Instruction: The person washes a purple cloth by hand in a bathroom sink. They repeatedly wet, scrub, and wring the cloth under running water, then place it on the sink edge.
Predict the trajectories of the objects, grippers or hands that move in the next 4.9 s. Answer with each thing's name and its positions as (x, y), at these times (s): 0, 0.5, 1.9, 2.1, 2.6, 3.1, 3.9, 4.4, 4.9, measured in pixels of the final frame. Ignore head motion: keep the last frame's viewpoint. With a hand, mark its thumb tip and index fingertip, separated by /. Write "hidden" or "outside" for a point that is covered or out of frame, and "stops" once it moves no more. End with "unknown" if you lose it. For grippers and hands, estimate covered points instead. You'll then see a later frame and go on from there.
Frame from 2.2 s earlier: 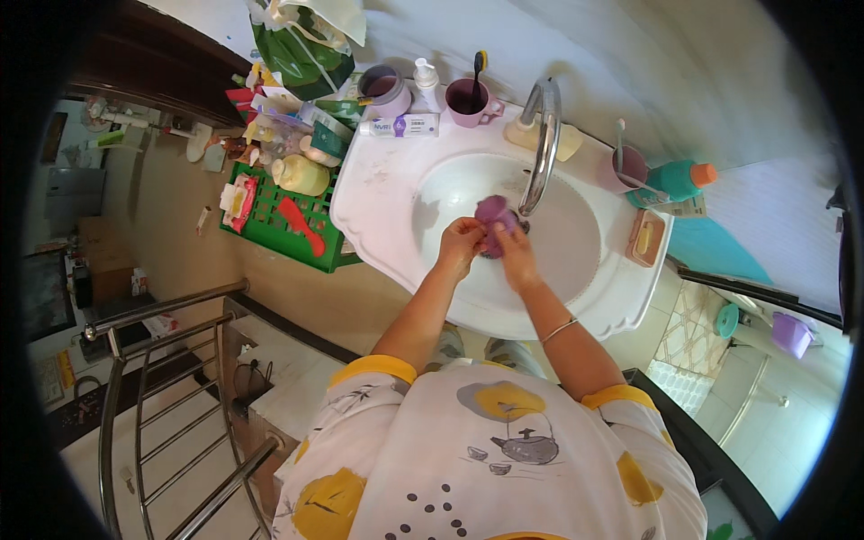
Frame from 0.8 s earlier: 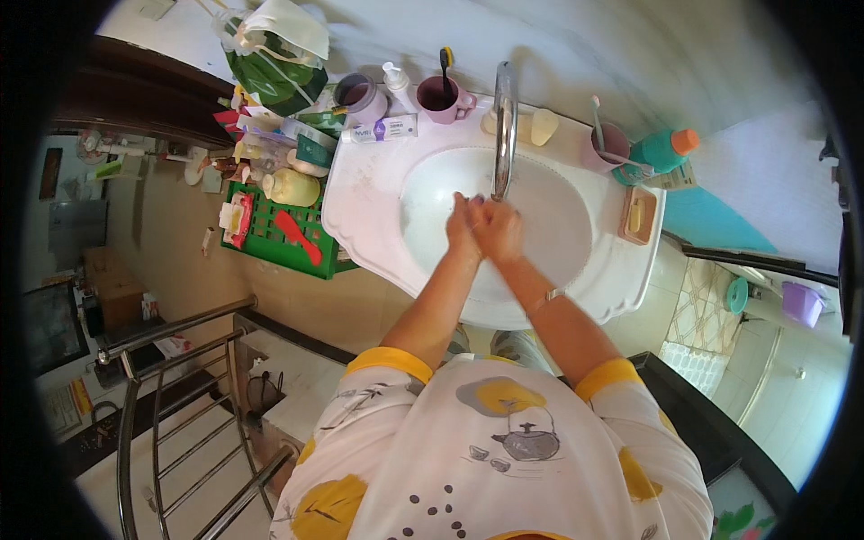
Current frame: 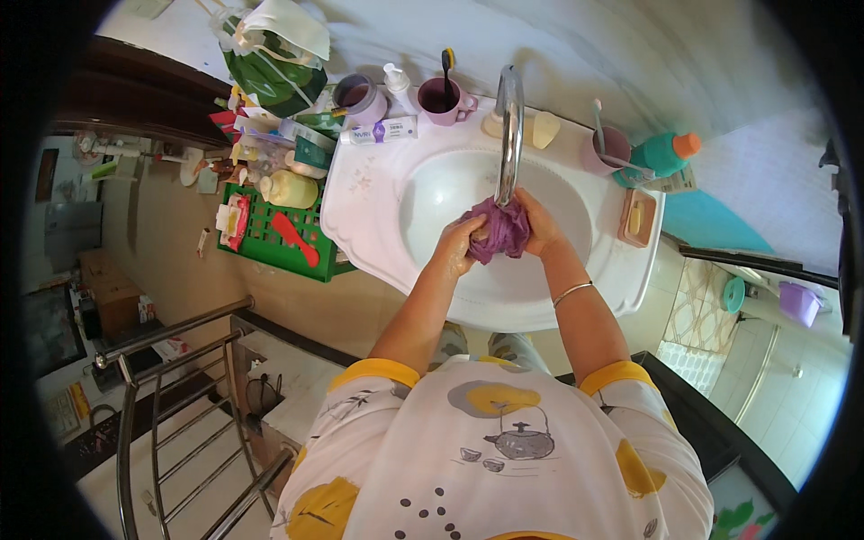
purple cloth: (498, 229) (489, 223) (489, 227) (471, 207) (495, 229) (475, 224) (488, 220) (515, 221) (490, 218)
left hand: (478, 213)/(488, 211) (431, 198)/(439, 191) (464, 200)/(485, 203) (466, 200)/(480, 207) (478, 204)/(495, 200) (456, 200)/(469, 211) (458, 198)/(463, 200) (484, 185)/(504, 191) (485, 202)/(491, 200)
right hand: (520, 183)/(492, 199) (551, 206)/(526, 211) (476, 203)/(490, 215) (473, 203)/(484, 215) (511, 188)/(516, 190) (471, 227)/(479, 228) (503, 221)/(508, 214) (534, 199)/(527, 200) (479, 224)/(486, 230)

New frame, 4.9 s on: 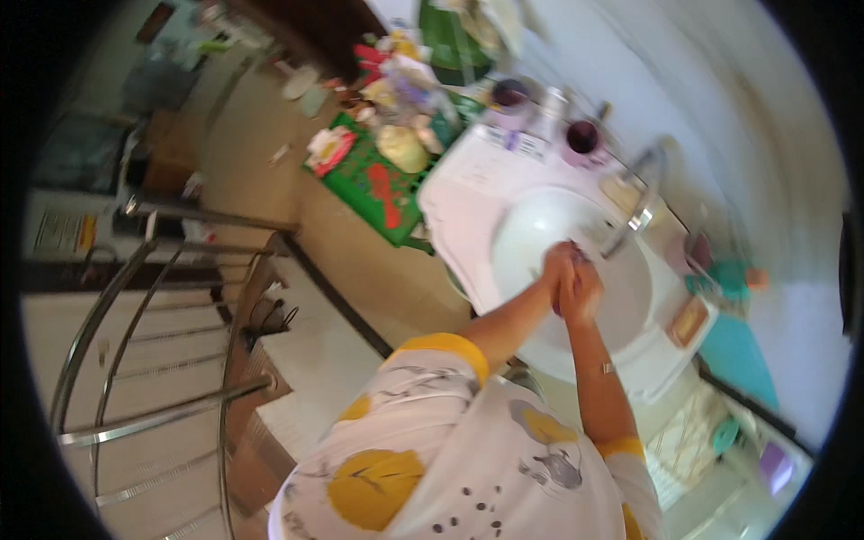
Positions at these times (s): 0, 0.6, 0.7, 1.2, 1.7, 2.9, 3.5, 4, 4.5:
purple cloth: (574, 263) (580, 277) (560, 270) (548, 303) (564, 266) (561, 278) (562, 267) (554, 257) (559, 281)
left hand: (573, 248)/(579, 249) (566, 247)/(589, 255) (552, 239)/(571, 246) (548, 238)/(566, 250) (539, 219)/(550, 223) (564, 242)/(577, 254) (562, 233)/(573, 235) (549, 238)/(565, 243) (565, 245)/(578, 255)
right hand: (567, 264)/(569, 272) (613, 240)/(611, 243) (585, 255)/(583, 255) (561, 256)/(565, 266) (585, 280)/(585, 275) (586, 249)/(585, 260) (582, 271)/(574, 271) (544, 291)/(551, 278) (575, 245)/(579, 258)

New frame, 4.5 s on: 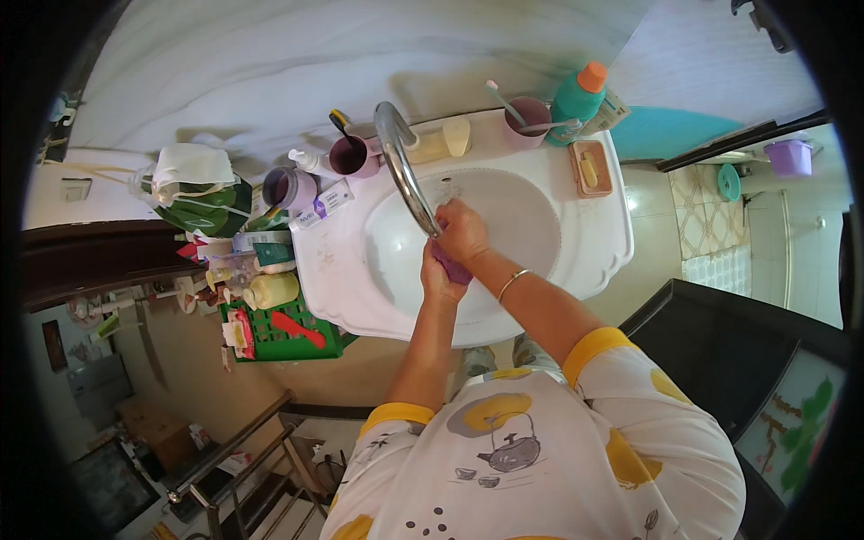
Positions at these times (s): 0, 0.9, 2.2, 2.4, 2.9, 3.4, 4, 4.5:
purple cloth: (452, 265) (455, 259) (428, 248) (464, 255) (430, 248) (454, 245) (456, 249) (440, 259)
left hand: (430, 233)/(446, 228) (427, 226)/(449, 225) (413, 235)/(433, 235) (431, 230)/(449, 226) (418, 237)/(436, 237) (412, 246)/(429, 247) (422, 233)/(445, 219) (432, 246)/(444, 242)
right hand: (428, 232)/(442, 236) (442, 223)/(451, 235) (418, 263)/(429, 259) (435, 222)/(446, 225) (417, 264)/(431, 263) (460, 217)/(461, 225) (470, 237)/(466, 232) (442, 291)/(435, 281)

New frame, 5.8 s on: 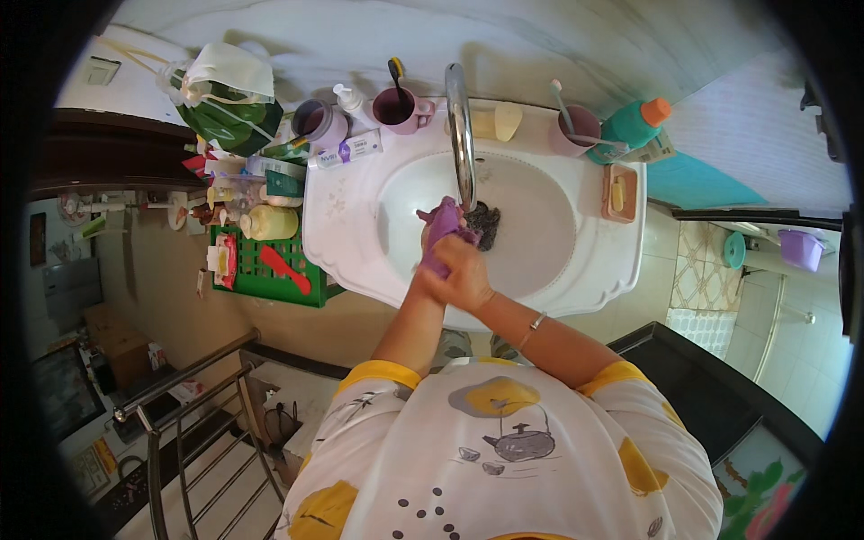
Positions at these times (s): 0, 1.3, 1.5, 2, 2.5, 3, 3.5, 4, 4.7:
purple cloth: (444, 229) (476, 231) (473, 243) (463, 234) (466, 233) (452, 229) (465, 218) (496, 234) (481, 230)
left hand: (439, 213)/(458, 211) (451, 230)/(456, 220) (445, 228)/(457, 216) (419, 206)/(440, 201) (442, 220)/(443, 208) (436, 211)/(461, 213) (454, 206)/(466, 208) (476, 206)/(497, 207) (458, 209)/(475, 209)
right hand: (428, 260)/(439, 249) (507, 213)/(518, 194) (498, 220)/(483, 213) (479, 216)/(481, 207) (478, 240)/(483, 244) (439, 243)/(451, 242) (449, 222)/(462, 218) (488, 181)/(496, 188) (476, 189)/(481, 195)

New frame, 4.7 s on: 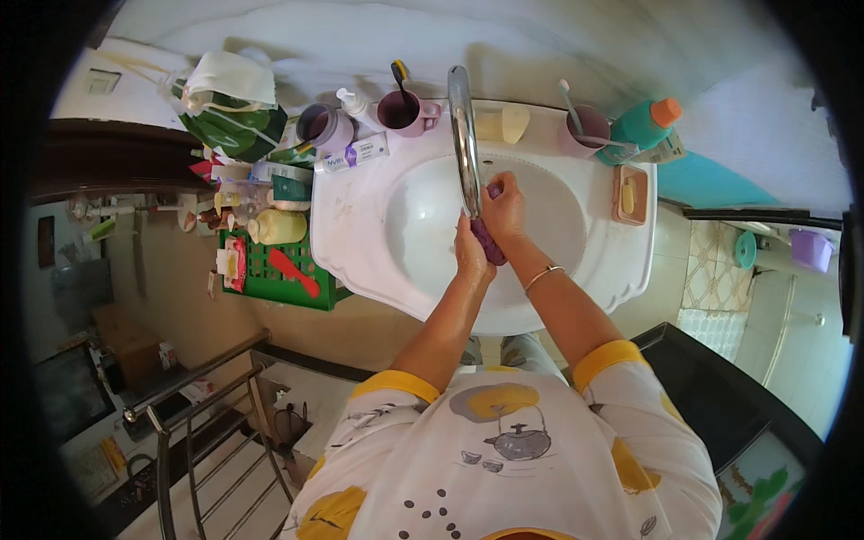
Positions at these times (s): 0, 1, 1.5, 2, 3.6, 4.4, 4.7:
purple cloth: (486, 236) (490, 232) (486, 245) (482, 257) (476, 226) (497, 217) (482, 238)
left hand: (462, 215)/(480, 215) (450, 198)/(459, 193) (458, 214)/(477, 211) (467, 214)/(481, 218) (433, 225)/(448, 203) (496, 234)/(491, 215) (477, 230)/(478, 229)
right hand: (479, 195)/(485, 201) (516, 236)/(511, 237) (462, 213)/(469, 213) (470, 209)/(482, 212) (535, 201)/(520, 194) (512, 202)/(510, 183) (497, 227)/(493, 217)

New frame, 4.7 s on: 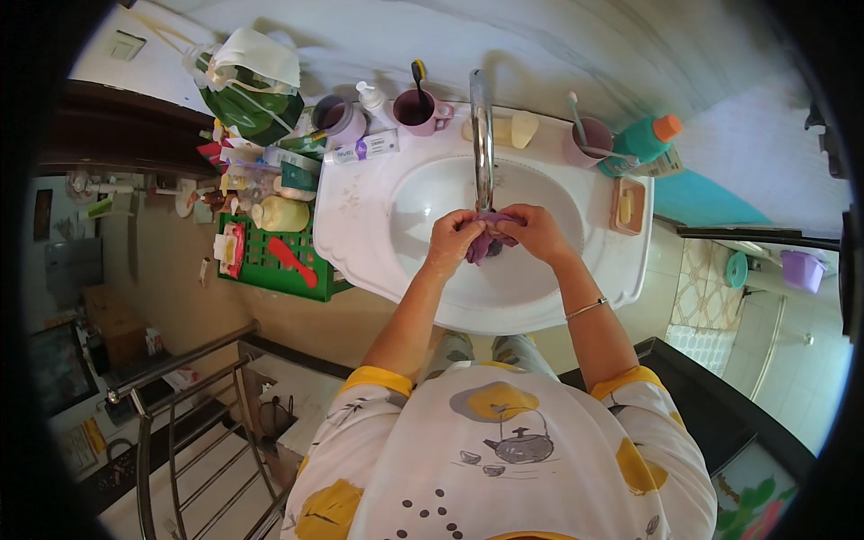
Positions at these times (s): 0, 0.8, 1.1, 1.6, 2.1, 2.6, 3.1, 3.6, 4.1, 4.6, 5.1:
purple cloth: (487, 235) (496, 257) (491, 255) (481, 231) (459, 210) (491, 224) (457, 214) (493, 229) (489, 215) (477, 228) (478, 218)
left hand: (483, 226)/(484, 226) (468, 197)/(485, 220) (453, 198)/(471, 212) (437, 209)/(466, 202) (463, 194)/(479, 199) (461, 194)/(478, 198) (465, 208)/(476, 211) (479, 202)/(491, 207) (469, 193)/(477, 190) (456, 211)/(467, 203) (447, 203)/(474, 206)
right hand: (503, 224)/(500, 216) (485, 203)/(492, 211) (469, 201)/(481, 213) (518, 178)/(504, 198) (464, 196)/(473, 206) (524, 192)/(501, 197) (456, 246)/(463, 249) (496, 178)/(501, 194) (519, 148)/(509, 162) (492, 210)/(493, 219) (473, 222)/(485, 227)

